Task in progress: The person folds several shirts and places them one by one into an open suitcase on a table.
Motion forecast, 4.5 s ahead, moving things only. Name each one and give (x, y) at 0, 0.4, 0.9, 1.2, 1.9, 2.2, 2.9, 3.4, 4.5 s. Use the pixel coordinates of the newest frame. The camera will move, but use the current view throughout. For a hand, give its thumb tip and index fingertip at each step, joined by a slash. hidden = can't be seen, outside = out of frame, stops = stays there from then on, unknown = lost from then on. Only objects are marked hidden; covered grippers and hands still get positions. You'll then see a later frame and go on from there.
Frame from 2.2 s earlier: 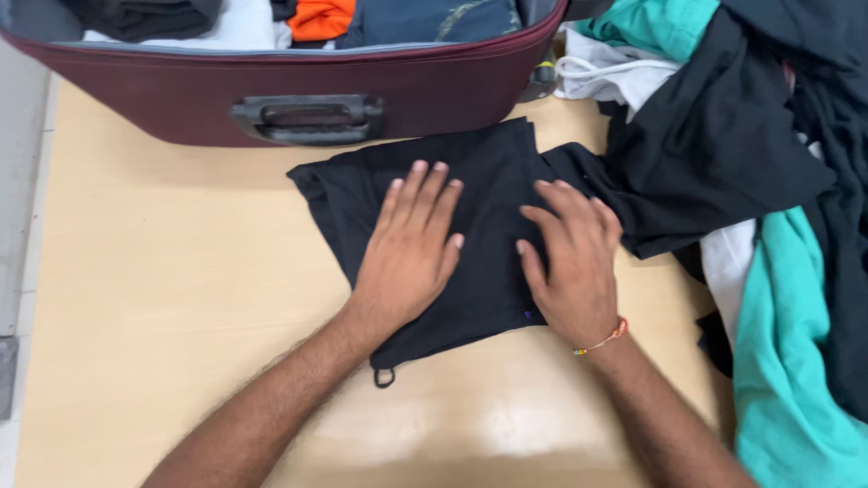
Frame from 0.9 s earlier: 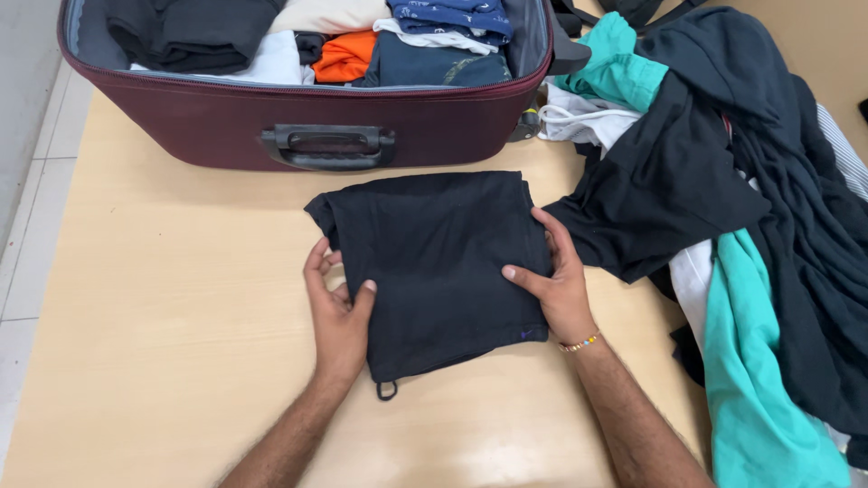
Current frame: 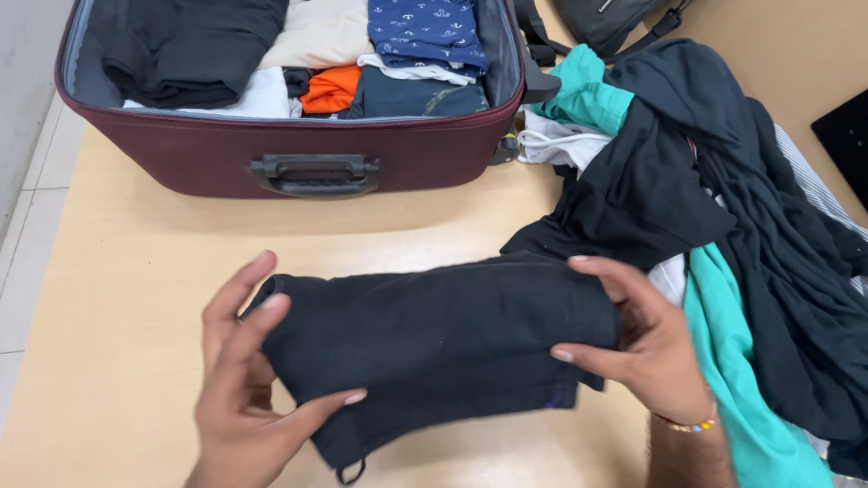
black shirt with small purple logo: (431, 346) (392, 240) (382, 251) (384, 251) (298, 57) (311, 84) (333, 70) (347, 94) (326, 85)
left hand: (360, 393)/(289, 291) (335, 236)/(300, 188) (342, 267)/(315, 219) (338, 277)/(301, 231) (223, 52)/(212, 1) (252, 122)/(223, 73) (348, 72)/(322, 7) (333, 134)/(335, 67) (346, 130)/(335, 103)
right hand: (556, 355)/(571, 262) (460, 237)/(472, 194) (424, 290)/(428, 217) (464, 277)/(433, 237) (408, 84)/(359, 29) (390, 105)/(373, 84) (331, 95)/(322, 33) (370, 132)/(350, 62) (638, 71)/(702, 30)

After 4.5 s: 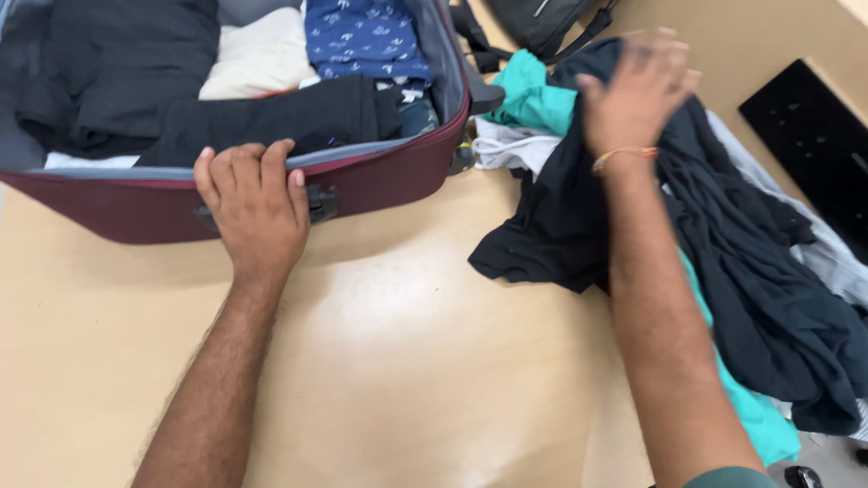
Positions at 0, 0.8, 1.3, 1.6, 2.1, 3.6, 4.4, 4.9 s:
dark navy T-shirt with rainbow tag: (739, 230) (420, 323) (410, 322) (313, 305) (333, 407) (325, 357) (325, 355) (364, 315)
left hand: (299, 173)/(285, 148) (410, 299)/(394, 247) (311, 320)/(310, 283) (171, 271)/(187, 248) (219, 310)/(169, 281) (294, 349)/(313, 327) (408, 289)/(409, 259) (285, 346)/(283, 285)
right hand: (581, 84)/(634, 42) (407, 237)/(399, 216) (358, 247)/(360, 251) (333, 419)/(313, 440) (386, 356)/(387, 322) outside (469, 365)/(463, 338) (480, 263)/(472, 225)

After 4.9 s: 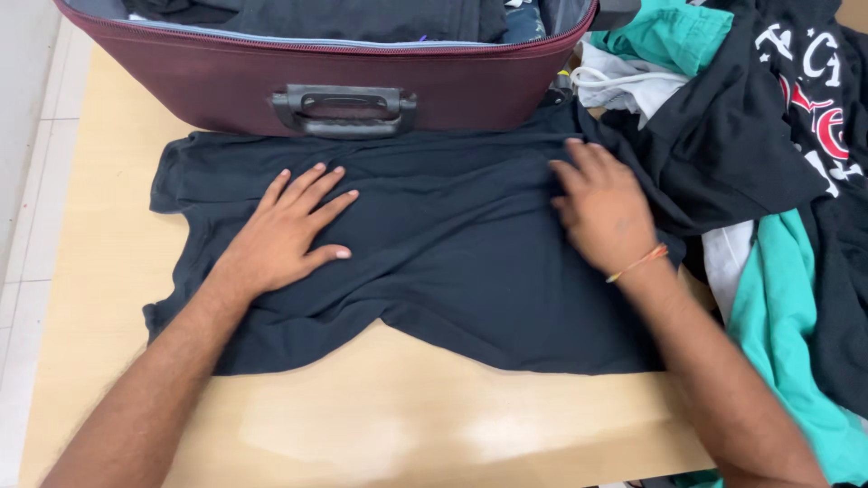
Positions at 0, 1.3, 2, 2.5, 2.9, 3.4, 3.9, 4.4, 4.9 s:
dark navy T-shirt with rainbow tag: (420, 244) (427, 220) (404, 235) (399, 240) (404, 248) (401, 255) (408, 257) (389, 258) (370, 251)
left hand: (349, 255)/(354, 194) (319, 255)/(333, 215) (282, 262)/(294, 206) (361, 402)/(372, 317) outside/(333, 441) (273, 369)/(295, 361) (380, 299)/(383, 231) (342, 322)/(341, 248) (341, 323)/(340, 247)
right hand: (558, 206)/(558, 162) (376, 228)/(361, 219) (296, 322)/(280, 295) (463, 354)/(442, 304) (491, 350)/(485, 323) (491, 381)/(467, 338) (470, 321)/(456, 254) (517, 376)/(486, 302) (634, 338)/(626, 328)

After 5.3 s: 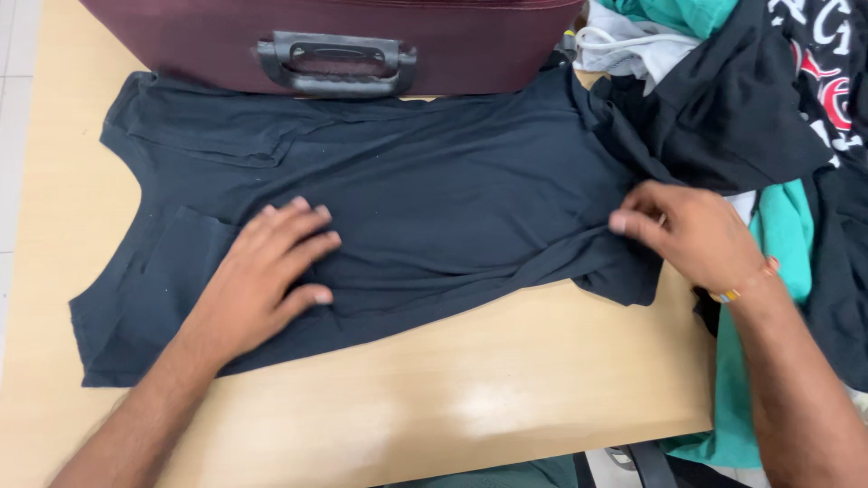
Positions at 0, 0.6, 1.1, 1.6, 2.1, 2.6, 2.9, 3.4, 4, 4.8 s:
dark navy T-shirt with rainbow tag: (373, 217) (382, 224) (415, 213) (419, 215) (417, 262) (428, 258) (431, 261) (436, 261) (437, 268) (377, 269)
left hand: (333, 304)/(335, 246) (285, 307)/(297, 286) (268, 197)/(262, 159) (382, 327)/(393, 259) (270, 254)/(251, 240) (279, 236)/(267, 220) (229, 212)/(217, 199) (199, 179)/(156, 158) (250, 185)/(228, 158) (333, 252)/(315, 179)
right hand: (620, 225)/(632, 216) (662, 241)/(655, 234) (641, 238)/(646, 211) (505, 288)/(503, 219) (464, 304)/(457, 251) (321, 242)/(314, 209) (328, 240)/(330, 216) (334, 239)/(322, 205) (350, 252)/(341, 207) (553, 117)/(561, 104)

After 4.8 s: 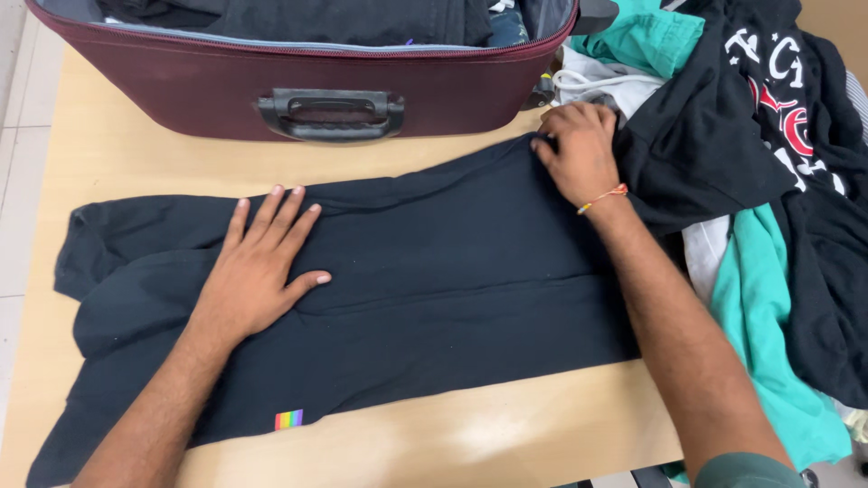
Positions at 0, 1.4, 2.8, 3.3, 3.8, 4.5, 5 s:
dark navy T-shirt with rainbow tag: (373, 291) (365, 309) (401, 283) (369, 288) (350, 281) (402, 273) (421, 271)
left hand: (330, 276)/(313, 206) (218, 252)/(217, 234) (665, 320)/(652, 306) (440, 339)/(439, 328) (493, 333)/(475, 251) (528, 323)/(504, 253) (589, 345)/(584, 336)
right hand: (538, 145)/(544, 133) (602, 236)/(588, 234) (628, 176)/(629, 157) (421, 207)/(414, 180) (438, 239)/(427, 192) (540, 200)/(551, 174) (548, 207)/(547, 181)

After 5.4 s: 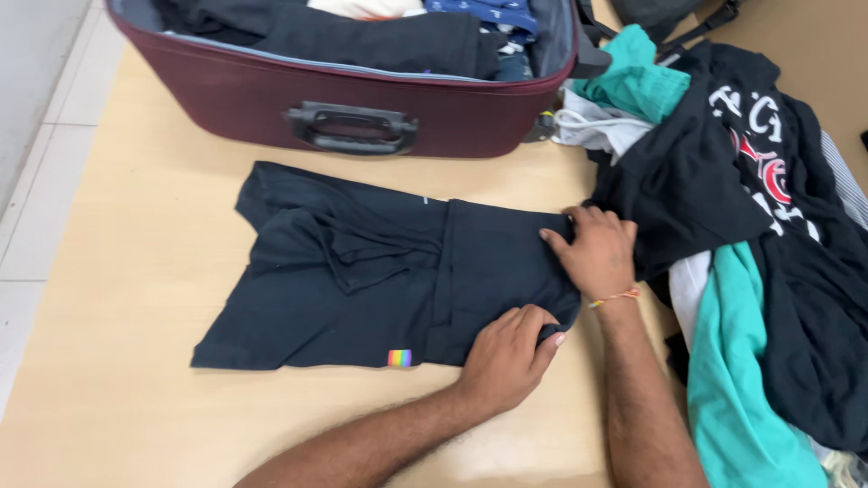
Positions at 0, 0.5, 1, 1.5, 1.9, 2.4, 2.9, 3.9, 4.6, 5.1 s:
dark navy T-shirt with rainbow tag: (400, 278) (432, 299) (391, 300) (395, 303) (405, 298) (394, 289) (418, 274) (440, 67) outside (366, 7)
left hand: (560, 337)/(549, 326) (569, 340)/(562, 330) (313, 359)/(308, 339) (397, 291)/(382, 230) (411, 318)/(372, 260) (372, 254)/(345, 202) (358, 299)/(316, 255) (335, 69)/(343, 18) unknown
right hand: (548, 236)/(565, 217) (552, 164)/(561, 138) (304, 214)/(312, 206) (389, 285)/(387, 229) (395, 285)/(380, 235) (423, 335)/(413, 265) (488, 264)/(517, 218) (546, 80)/(558, 14) outside outside

